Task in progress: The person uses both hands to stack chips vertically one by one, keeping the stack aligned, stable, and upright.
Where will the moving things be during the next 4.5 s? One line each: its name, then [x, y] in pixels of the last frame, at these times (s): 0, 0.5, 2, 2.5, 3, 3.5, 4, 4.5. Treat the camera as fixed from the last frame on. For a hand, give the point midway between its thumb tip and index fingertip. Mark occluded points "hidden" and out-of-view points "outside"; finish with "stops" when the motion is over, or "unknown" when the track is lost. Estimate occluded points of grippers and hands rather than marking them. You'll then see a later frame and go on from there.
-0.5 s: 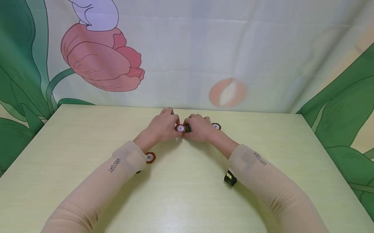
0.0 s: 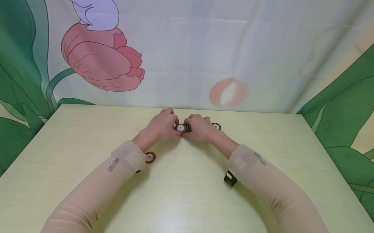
red poker chip: [150, 157] [150, 157] [151, 156] [154, 152] [159, 147] [162, 145] [164, 146] [166, 146]
left hand: [175, 129] [175, 127] [153, 154] [155, 151] [162, 146] stops

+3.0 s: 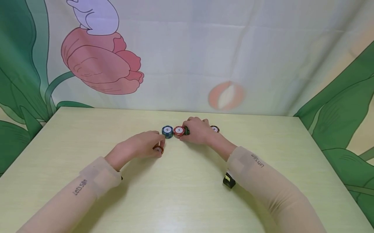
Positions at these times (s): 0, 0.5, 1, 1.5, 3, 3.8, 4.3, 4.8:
red poker chip: [158, 150] [160, 147] [162, 148] [165, 149] [179, 133] [179, 131] stops
left hand: [160, 149] [160, 146] [159, 148] [160, 148] [174, 132] stops

